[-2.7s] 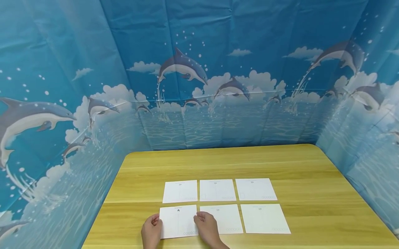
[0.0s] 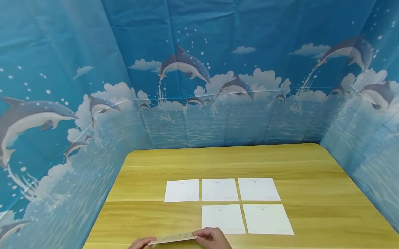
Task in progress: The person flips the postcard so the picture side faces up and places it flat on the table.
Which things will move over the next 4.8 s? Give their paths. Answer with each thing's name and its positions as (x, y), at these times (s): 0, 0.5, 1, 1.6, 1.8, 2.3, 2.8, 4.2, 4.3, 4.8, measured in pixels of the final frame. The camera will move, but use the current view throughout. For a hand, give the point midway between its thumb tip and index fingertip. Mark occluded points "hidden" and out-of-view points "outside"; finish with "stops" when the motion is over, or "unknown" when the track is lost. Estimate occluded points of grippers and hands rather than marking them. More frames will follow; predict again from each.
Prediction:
cream postcard with red calligraphy: (174, 239) (176, 238) (175, 232) (176, 224) stops
right hand: (201, 236) (201, 239) (200, 232) (198, 227) (197, 226) (197, 224) (196, 226) (195, 228) (196, 227) (213, 216)

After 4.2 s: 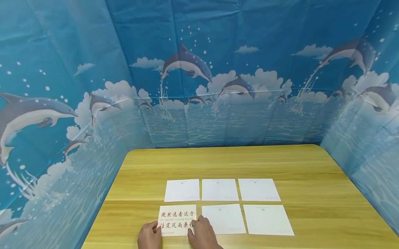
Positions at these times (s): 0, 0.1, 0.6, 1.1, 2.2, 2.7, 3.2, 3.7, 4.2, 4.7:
left hand: (165, 226) (165, 226) (183, 218) (209, 222) (213, 224) (212, 223) (210, 220) stops
right hand: (196, 228) (196, 227) (214, 217) (240, 211) (247, 216) (248, 216) (250, 219) (250, 216) stops

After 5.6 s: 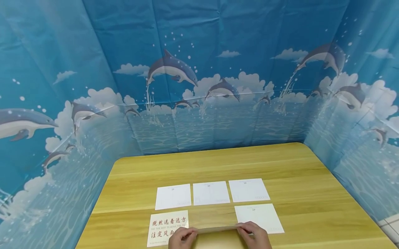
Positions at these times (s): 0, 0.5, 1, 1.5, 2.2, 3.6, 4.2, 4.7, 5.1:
left hand: (203, 231) (204, 239) (204, 238) (203, 234) (202, 227) (203, 228) (204, 229) (218, 216) (234, 215)
right hand: (243, 228) (244, 236) (243, 236) (241, 229) (236, 224) (236, 224) (236, 224) (247, 220) (274, 218)

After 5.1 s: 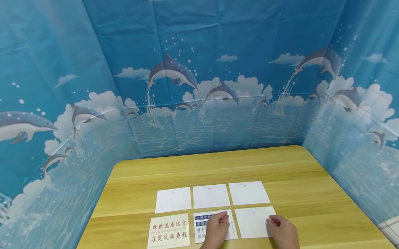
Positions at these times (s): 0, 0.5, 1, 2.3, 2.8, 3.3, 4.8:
left hand: (234, 218) (239, 213) (241, 215) (247, 223) (245, 224) (246, 221) (244, 216)
right hand: (275, 220) (287, 220) (288, 220) (287, 221) (287, 220) (286, 219) (284, 218)

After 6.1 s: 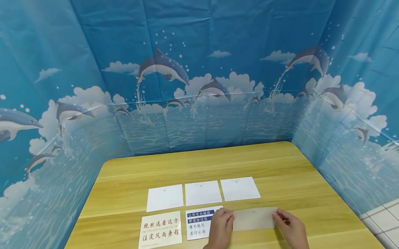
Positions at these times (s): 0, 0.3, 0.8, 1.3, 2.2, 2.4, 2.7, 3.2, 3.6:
dark green postcard with pale back: (254, 219) (256, 221) (258, 226) (260, 231) (257, 226) (256, 226) (255, 225) (252, 221) (251, 219)
left hand: (240, 214) (242, 218) (244, 225) (247, 233) (244, 229) (243, 228) (242, 227) (242, 225) (243, 223)
right hand: (282, 213) (283, 215) (286, 224) (287, 231) (284, 230) (284, 230) (282, 228) (276, 224) (273, 224)

